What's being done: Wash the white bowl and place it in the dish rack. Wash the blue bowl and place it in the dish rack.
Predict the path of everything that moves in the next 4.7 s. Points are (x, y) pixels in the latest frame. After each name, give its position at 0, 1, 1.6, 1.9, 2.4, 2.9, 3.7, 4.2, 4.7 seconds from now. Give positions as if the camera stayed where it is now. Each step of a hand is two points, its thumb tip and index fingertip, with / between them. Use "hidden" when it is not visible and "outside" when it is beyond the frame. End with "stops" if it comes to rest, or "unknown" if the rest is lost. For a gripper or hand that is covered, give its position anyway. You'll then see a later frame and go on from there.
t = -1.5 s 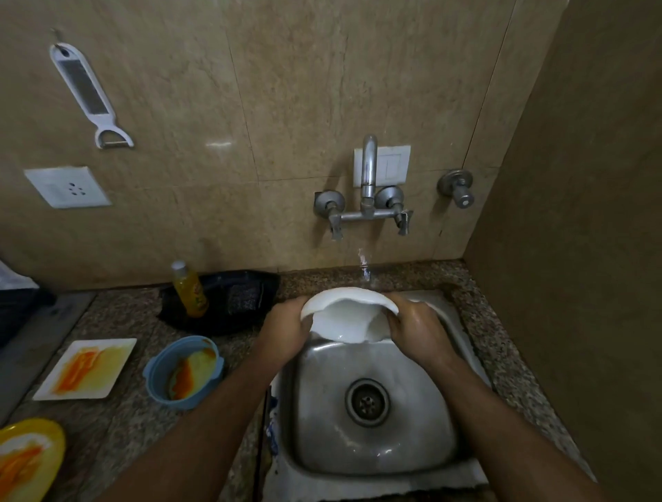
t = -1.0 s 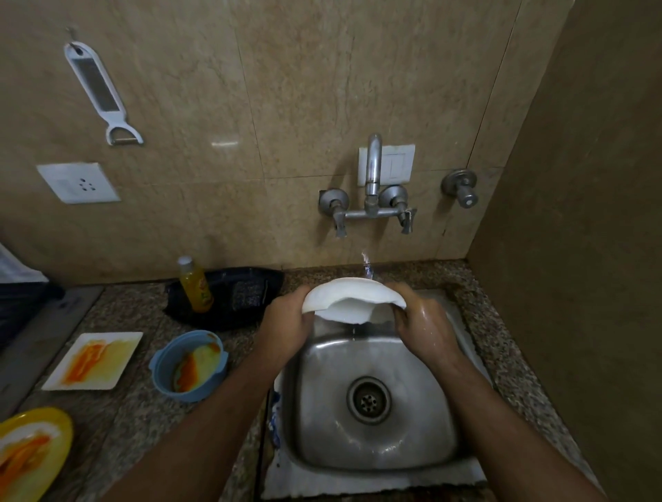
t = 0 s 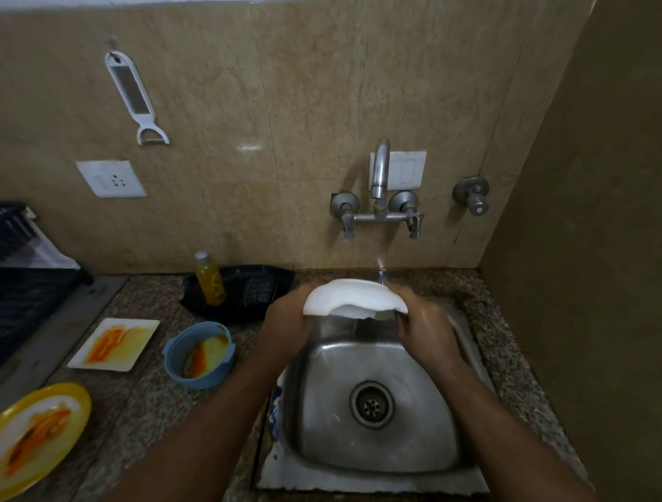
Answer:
white scalloped bowl: (356, 299) (104, 323) outside (1, 308) (18, 319) (12, 329) (14, 305) stops
left hand: (329, 308)/(322, 288) outside outside outside outside outside outside (131, 346)/(130, 336) (182, 345)/(180, 349)
right hand: (395, 313)/(386, 284) (149, 306)/(142, 301) (6, 287)/(34, 287) (3, 290)/(8, 290) outside/(41, 286) outside/(31, 289) (38, 306)/(28, 309) (187, 317)/(186, 315) (229, 345)/(224, 347)

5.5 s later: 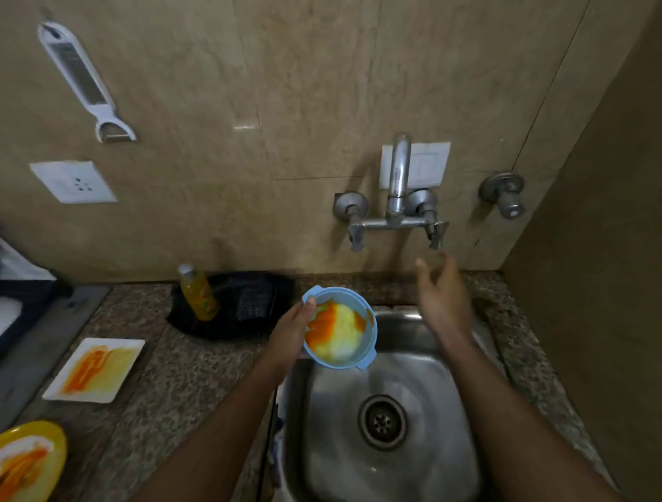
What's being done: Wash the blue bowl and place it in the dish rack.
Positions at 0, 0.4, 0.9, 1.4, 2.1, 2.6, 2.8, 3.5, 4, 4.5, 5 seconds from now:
blue plastic bowl: (338, 328) (357, 322) (377, 318) (384, 311) (389, 312) (385, 317) (378, 305) (386, 343) (374, 353) (388, 320) (405, 319)
left hand: (314, 296)/(325, 298) (339, 286)/(348, 288) (356, 282)/(369, 288) (367, 277)/(378, 283) (370, 277)/(382, 287) (372, 276)/(380, 289) (359, 273)/(366, 281) (356, 347)/(374, 314) (343, 361)/(353, 325) (366, 306)/(371, 308) (381, 296)/(389, 285)
right hand: (415, 261)/(426, 262) (436, 228)/(443, 241) (440, 229)/(442, 249) (429, 289)/(418, 283) (431, 304)/(422, 299) (412, 307)/(396, 315) (406, 304)/(391, 305) (405, 365)/(403, 326) (395, 376)/(389, 333) (414, 322)/(405, 315) (430, 325)/(420, 307)

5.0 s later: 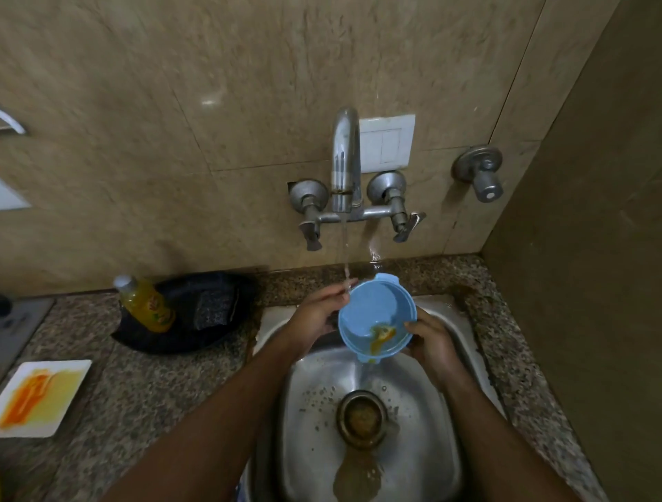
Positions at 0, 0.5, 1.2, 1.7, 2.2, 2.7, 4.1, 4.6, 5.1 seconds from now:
blue plastic bowl: (376, 318) (351, 299) (350, 300) (360, 323) (362, 315) (360, 301) (370, 306) (364, 302) (374, 308)
left hand: (347, 297)/(355, 283) (320, 283)/(328, 264) (329, 289)/(326, 260) (322, 356)/(336, 302) (331, 300)/(341, 302) (331, 275)/(349, 286) (343, 277)/(357, 293) (345, 270)/(356, 288) (361, 271)/(368, 291)
right hand: (401, 325)/(390, 306) (375, 314)/(371, 279) (368, 320)/(362, 281) (372, 338)/(380, 302) (382, 331)/(371, 318) (383, 317)/(380, 312) (361, 353)/(338, 307) (354, 353)/(330, 299) (356, 348)/(357, 290)

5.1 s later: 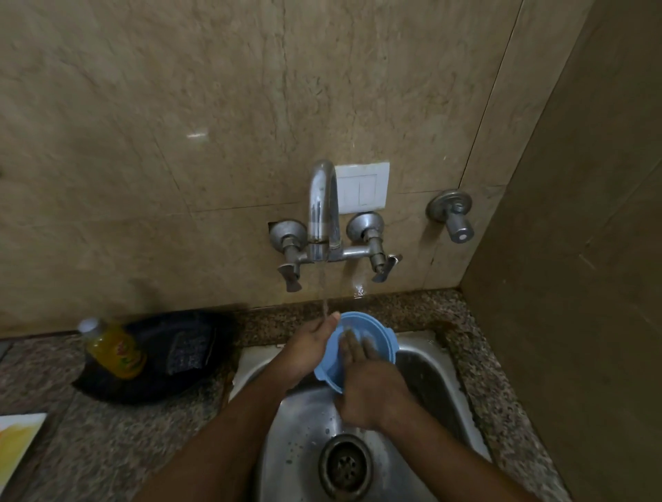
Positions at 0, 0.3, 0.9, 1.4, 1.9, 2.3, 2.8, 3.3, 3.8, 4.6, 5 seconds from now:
blue plastic bowl: (356, 349) (352, 350) (343, 347) (337, 342) (341, 358) (341, 368) (317, 358) (334, 347) (326, 362) (328, 366) (324, 368)
left hand: (342, 311)/(349, 331) (332, 312)/(341, 333) (317, 316)/(332, 329) (317, 309)/(329, 321) (328, 331)/(331, 324) (345, 333)/(334, 342) (301, 337)/(302, 328) (321, 323)/(326, 319) (322, 330)/(326, 333) (317, 339)/(316, 330) (321, 339)/(326, 335)
right hand: (338, 392)/(339, 330) (340, 391)/(340, 330) (343, 395)/(319, 365) (333, 392)/(315, 367) (330, 414)/(321, 394) (324, 445)/(317, 423) (294, 409)/(283, 380) (309, 404)/(296, 376) (328, 411)/(319, 388) (301, 406)/(290, 389) (331, 412)/(318, 393)

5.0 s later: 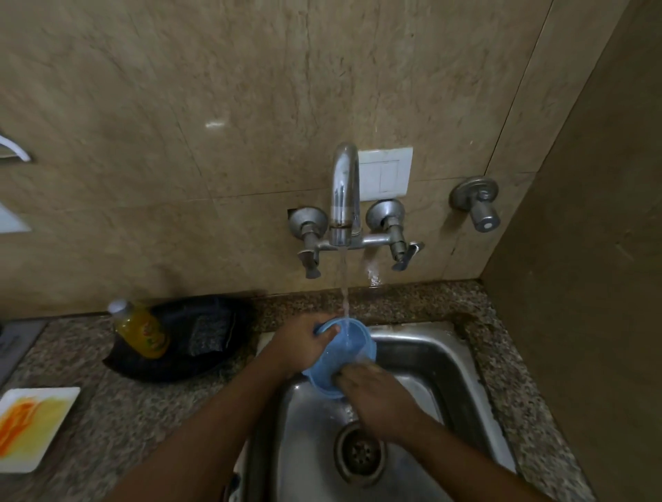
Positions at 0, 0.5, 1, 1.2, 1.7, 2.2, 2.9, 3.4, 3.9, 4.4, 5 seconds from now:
blue plastic bowl: (341, 355) (341, 345) (348, 339) (342, 351) (335, 346) (363, 363) (365, 378) (361, 354) (374, 334) (351, 333) (347, 345)
left hand: (339, 326)/(343, 322) (329, 308)/(321, 299) (336, 314)/(343, 317) (338, 319)/(343, 327) (334, 305)/(337, 322) (345, 363)/(353, 323) (329, 390)/(331, 353) (332, 337)/(337, 336) (346, 316)/(354, 309) (302, 326)/(306, 309) (331, 305)/(343, 316)
right hand: (347, 398)/(334, 379) (346, 417)/(333, 390) (339, 394)/(326, 365) (353, 402)/(338, 378) (353, 395)/(335, 366) (375, 370)/(377, 338) (384, 380)/(391, 369) (382, 365)/(370, 360) (397, 348)/(392, 318) (369, 351)/(377, 318) (367, 399)/(375, 333)

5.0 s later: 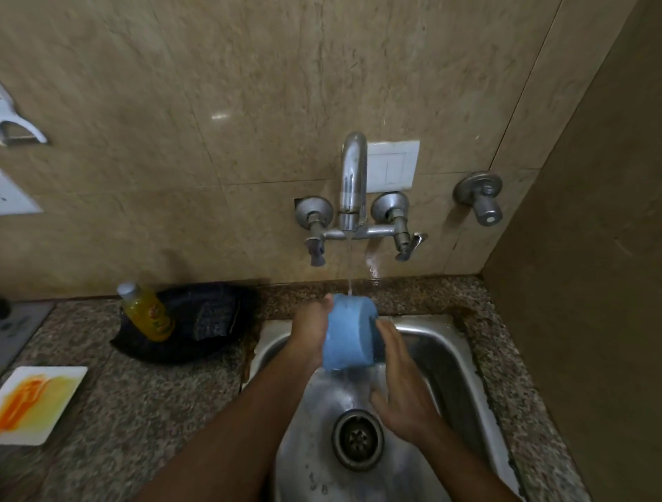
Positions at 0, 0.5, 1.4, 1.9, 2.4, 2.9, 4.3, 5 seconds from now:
blue plastic bowl: (349, 332) (334, 327) (339, 321) (322, 343) (336, 312) (333, 334) (327, 324) (310, 314)
left hand: (335, 293)/(346, 304) (322, 283)/(333, 309) (308, 289)/(317, 303) (313, 265)/(323, 297) (300, 289)/(319, 315) (300, 306)/(312, 319) (309, 303)/(326, 300) (293, 288)/(308, 303)
right hand: (367, 384)/(377, 320) (343, 310)/(342, 283) (363, 297)/(343, 307) (331, 303)/(323, 277) (340, 330)/(330, 302) (360, 297)/(349, 298) (344, 315)/(347, 286) (340, 286)/(324, 275)

